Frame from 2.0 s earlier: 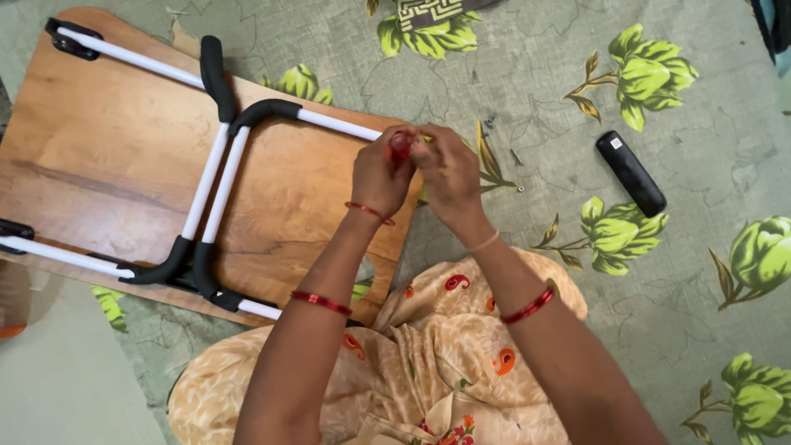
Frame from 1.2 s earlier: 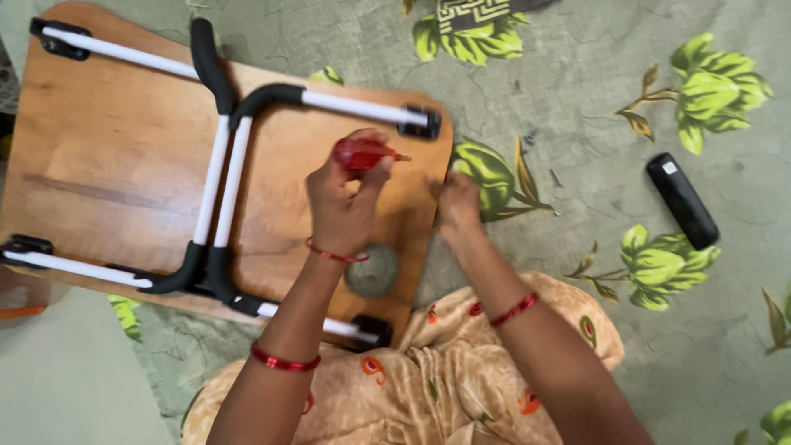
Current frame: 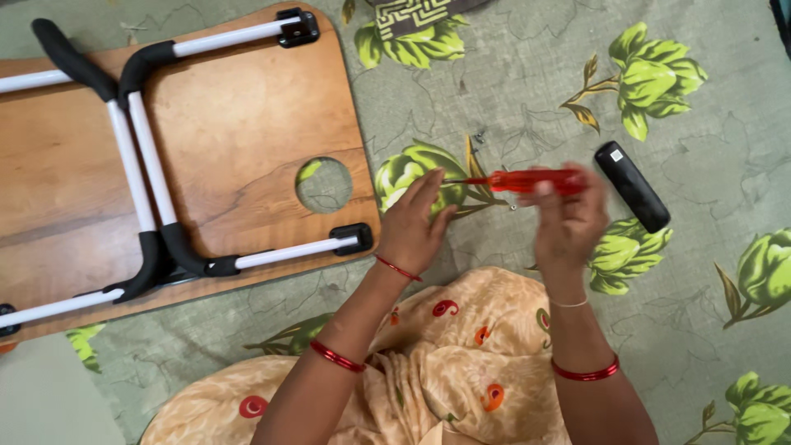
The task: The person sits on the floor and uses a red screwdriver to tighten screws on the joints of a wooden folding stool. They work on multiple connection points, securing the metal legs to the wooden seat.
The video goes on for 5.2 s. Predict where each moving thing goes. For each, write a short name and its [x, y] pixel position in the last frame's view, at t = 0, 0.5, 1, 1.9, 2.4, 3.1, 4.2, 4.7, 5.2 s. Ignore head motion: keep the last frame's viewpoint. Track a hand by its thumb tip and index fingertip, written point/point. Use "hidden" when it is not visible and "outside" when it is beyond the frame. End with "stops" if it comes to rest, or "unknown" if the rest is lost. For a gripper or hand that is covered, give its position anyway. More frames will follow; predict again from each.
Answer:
red screwdriver: [525, 182] [565, 163] [563, 156] [564, 168] [570, 169] [574, 170] [540, 173] [490, 195] [411, 238]
small metal screw: hidden [478, 150] [475, 156] [450, 169] [461, 164] [469, 162] [430, 163] [395, 180] [362, 239]
left hand: [453, 208]/[443, 169] [443, 210]/[433, 182] [444, 211]/[434, 181] [458, 177]/[453, 154] [471, 166]/[470, 155] [462, 155]/[469, 152] [420, 150]/[431, 158] [360, 163]/[376, 165] [301, 225]/[312, 227]
right hand: [546, 181]/[559, 167] [595, 168]/[610, 158] [591, 153]/[607, 145] [617, 164]/[606, 166] [627, 167]/[613, 169] [634, 171]/[616, 174] [588, 181]/[595, 169] [518, 208]/[554, 177] [426, 244]/[436, 213]

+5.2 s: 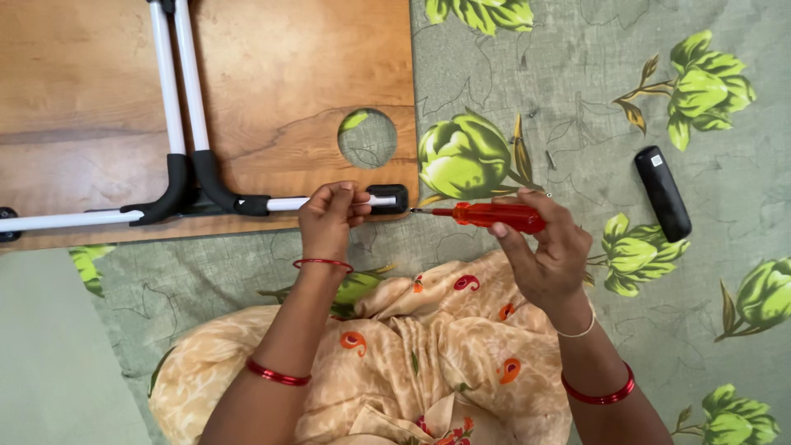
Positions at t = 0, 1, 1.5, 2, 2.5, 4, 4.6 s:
red screwdriver: [484, 215] [438, 210] [444, 212] [430, 212] [428, 209] [423, 214] [421, 220]
small metal screw: [413, 210] [394, 204] hidden hidden hidden hidden hidden
left hand: [346, 186]/[355, 189] [364, 175]/[369, 172] [434, 239]/[439, 203] [441, 234]/[438, 200] [436, 229]/[437, 194] [435, 220]/[436, 194] [435, 221]/[435, 195]
right hand: [499, 223]/[518, 193] [443, 223]/[454, 192] [422, 229]/[467, 215] [428, 207]/[457, 198] [419, 216]/[448, 201] [440, 232]/[429, 216] [436, 240]/[435, 223]

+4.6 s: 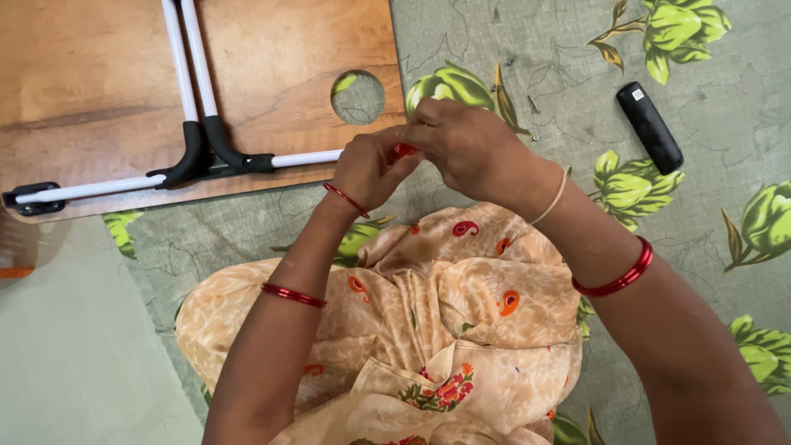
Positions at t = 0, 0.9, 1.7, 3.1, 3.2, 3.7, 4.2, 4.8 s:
red screwdriver: [402, 151] [397, 137] [398, 145] [402, 142] [405, 146] [388, 141] [417, 137] [428, 138]
left hand: [416, 159]/[415, 137] [411, 154]/[404, 143] [412, 158]/[415, 139] [407, 160]/[401, 146] [411, 159]/[402, 147] [398, 151]/[391, 140] [413, 158]/[411, 145] [422, 163]/[423, 142]
right hand: [413, 155]/[411, 142] [384, 148]/[412, 126] [408, 154]/[402, 137] [399, 159]/[398, 119] [418, 150]/[398, 125] [380, 158]/[401, 127] [399, 136]/[434, 136] [408, 130]/[435, 134]

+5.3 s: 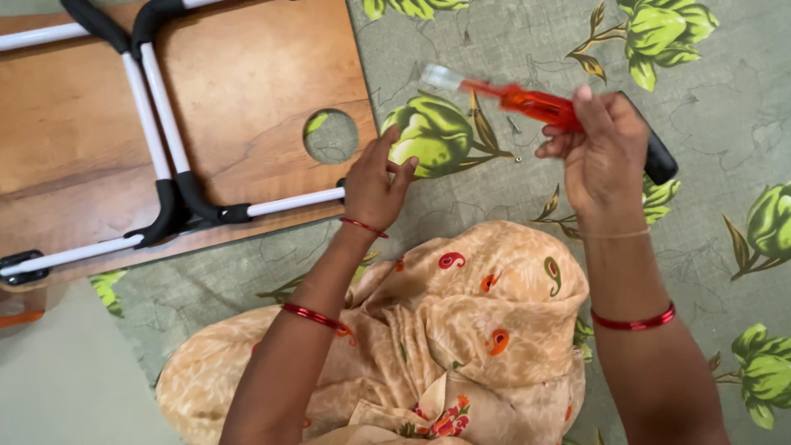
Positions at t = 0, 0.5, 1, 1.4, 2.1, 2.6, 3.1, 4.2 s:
red screwdriver: [529, 104] [459, 158] [455, 163] [454, 162] [450, 172] [424, 193] [406, 197] [305, 190]
small metal screw: [475, 82] [475, 82] [485, 90] [483, 92] [455, 84] [352, 141] [322, 158] [292, 201]
left hand: [415, 160]/[396, 128] [438, 154]/[430, 142] [440, 162]/[434, 148] [440, 161]/[434, 148] [410, 149]/[408, 142] [328, 126]/[354, 138] [314, 144]/[325, 154] [304, 164]/[310, 162]
right hand: [588, 83]/[583, 103] [453, 176]/[448, 178] [444, 183]/[441, 182] [445, 182]/[441, 179] [443, 205]/[442, 196] [444, 214]/[434, 199] [424, 215]/[415, 196] [315, 196]/[298, 181]

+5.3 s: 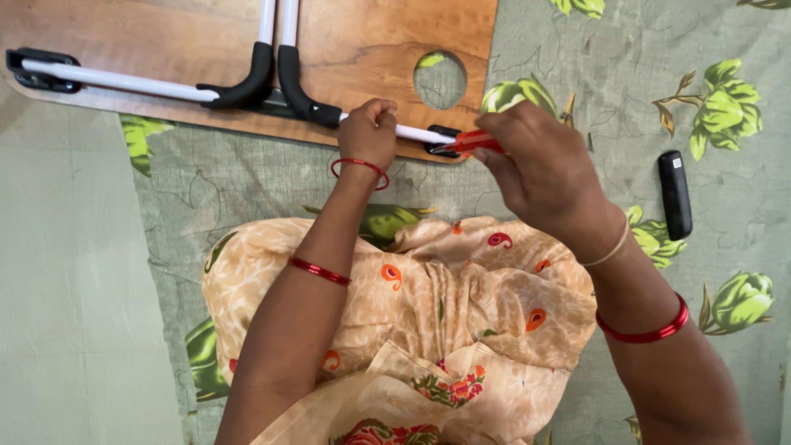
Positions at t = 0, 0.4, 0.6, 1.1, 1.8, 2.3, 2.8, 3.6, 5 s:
red screwdriver: [473, 141] [440, 143] [432, 140] [431, 139] [461, 127] [459, 133] [457, 135] [458, 137] [460, 142]
left hand: [392, 110]/[393, 105] [391, 106]/[393, 102] [392, 104]/[395, 102] [395, 100]/[397, 100] [430, 136]/[441, 113] [466, 149]/[465, 124] [469, 154]/[468, 119] [467, 153]/[468, 128] [467, 159]/[469, 129]
right hand: [480, 153]/[483, 127] [440, 152]/[439, 136] [440, 151]/[434, 131] [438, 150]/[432, 131] [448, 142]/[482, 118] [477, 134]/[466, 106] [480, 138]/[474, 119] [463, 153]/[471, 142] [481, 150]/[473, 139]

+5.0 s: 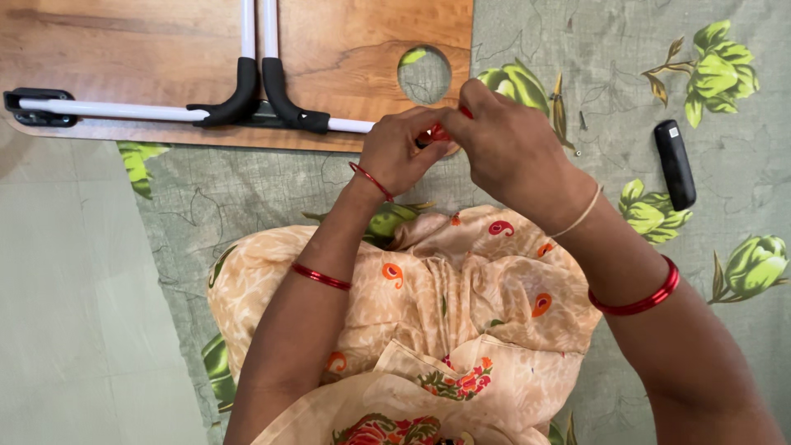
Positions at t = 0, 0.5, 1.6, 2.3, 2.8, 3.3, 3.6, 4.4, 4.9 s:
red screwdriver: [440, 131] [440, 133] [433, 137] [428, 138] [440, 132] [425, 145] [422, 142] [466, 130] [585, 144]
left hand: [450, 147]/[449, 118] [453, 149]/[453, 117] [449, 150]/[445, 119] [447, 148]/[442, 125] [446, 149]/[440, 119] [440, 156]/[435, 139] [436, 149]/[431, 133] [448, 156]/[449, 116] [503, 166]/[495, 145]
right hand: [458, 136]/[450, 126] [467, 134]/[463, 120] [440, 134]/[458, 123] [436, 128]/[456, 123] [452, 110]/[467, 111] [455, 157]/[454, 147] [436, 136]/[442, 124] [448, 136]/[471, 116] [598, 165]/[604, 169]

